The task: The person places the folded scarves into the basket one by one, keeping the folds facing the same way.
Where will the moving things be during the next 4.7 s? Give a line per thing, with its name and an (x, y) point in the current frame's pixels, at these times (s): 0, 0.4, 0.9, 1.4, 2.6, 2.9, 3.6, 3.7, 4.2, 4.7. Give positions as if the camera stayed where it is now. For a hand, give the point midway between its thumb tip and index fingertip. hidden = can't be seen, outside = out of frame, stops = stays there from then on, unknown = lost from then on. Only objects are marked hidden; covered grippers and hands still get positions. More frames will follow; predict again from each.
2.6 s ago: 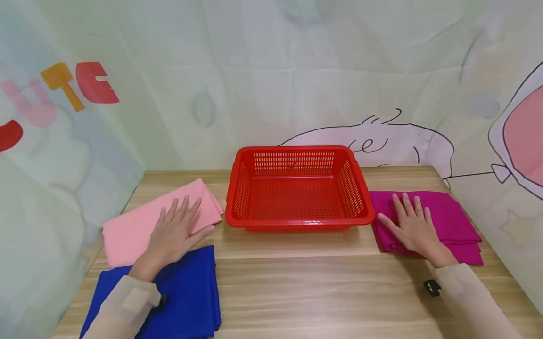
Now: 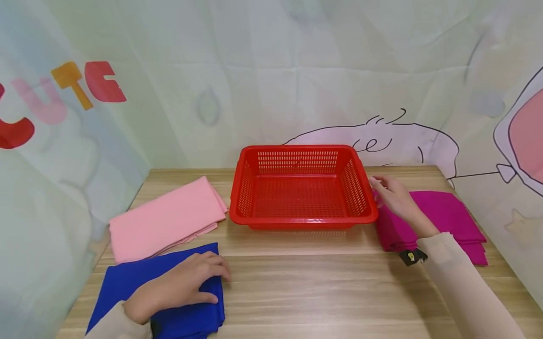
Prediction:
left hand: (219, 290) (215, 297) (209, 302) (208, 301) (206, 300) (208, 299) (207, 299) (208, 299) (212, 297) (220, 297)

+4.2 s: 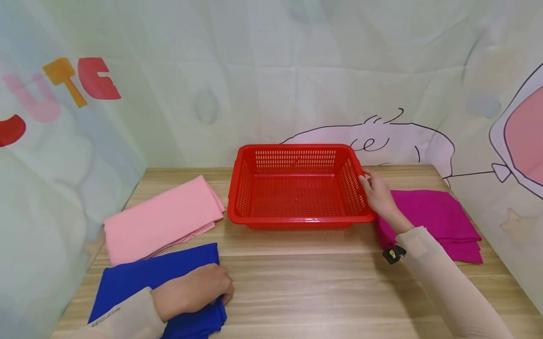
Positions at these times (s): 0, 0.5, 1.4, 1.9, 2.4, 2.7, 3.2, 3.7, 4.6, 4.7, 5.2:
folded blue scarf: (161, 292) (170, 291) (191, 291) (193, 291) (195, 290) (197, 290) (202, 289) (205, 289) (211, 289) stops
left hand: (210, 298) (218, 298) (240, 301) (242, 302) (245, 303) (247, 302) (251, 302) (253, 301) (258, 302) (259, 302) (263, 302)

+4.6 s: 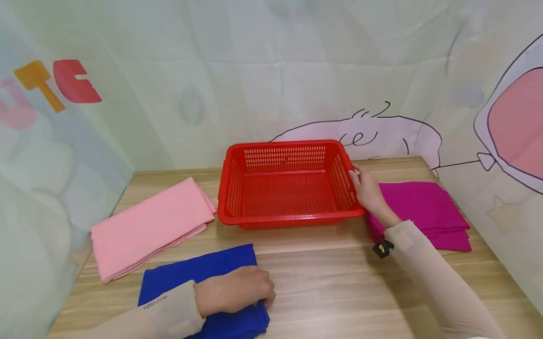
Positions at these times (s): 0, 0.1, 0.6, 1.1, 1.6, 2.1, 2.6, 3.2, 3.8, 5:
folded blue scarf: (203, 293) (203, 292) (205, 292) (208, 292) (212, 292) (214, 291) (216, 292) (219, 292) (221, 291) (233, 291)
left hand: (252, 303) (252, 303) (257, 303) (260, 304) (264, 305) (266, 306) (268, 306) (272, 306) (275, 306) (285, 303)

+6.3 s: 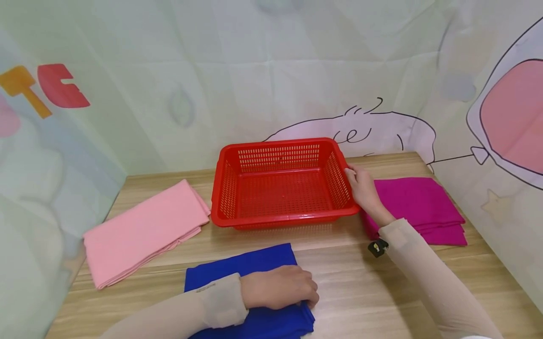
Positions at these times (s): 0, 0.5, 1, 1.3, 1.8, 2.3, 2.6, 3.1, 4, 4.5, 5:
folded blue scarf: (244, 292) (249, 292) (253, 292) (256, 292) (262, 292) (266, 293) (271, 294) (276, 294) (283, 294) stops
left hand: (295, 302) (299, 302) (303, 302) (305, 303) (310, 304) (315, 306) (319, 308) (324, 310) (330, 312) (332, 313) (341, 303)

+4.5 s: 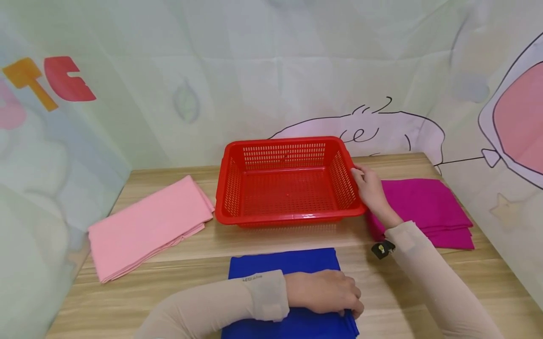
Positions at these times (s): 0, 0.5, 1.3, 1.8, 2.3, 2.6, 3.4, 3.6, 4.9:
left hand: (336, 314) (345, 304) (319, 264) (287, 245) (264, 244) (246, 244) (226, 270) (225, 279) (228, 293)
right hand: (341, 166) (340, 167) (353, 172) (362, 187) (358, 209) (351, 226) (327, 272) (327, 277) (324, 282)

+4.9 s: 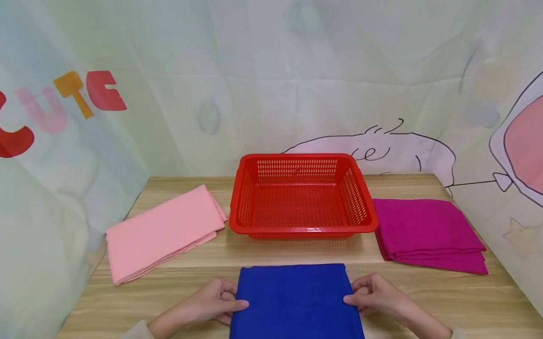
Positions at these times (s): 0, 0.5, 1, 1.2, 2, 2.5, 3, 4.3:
folded blue scarf: (295, 306) (295, 306) (295, 306) (295, 306) (295, 306) (295, 305) (296, 304) (299, 293)
right hand: (334, 296) (333, 299) (327, 299) (326, 299) (333, 298) (335, 296) (339, 294) (346, 283)

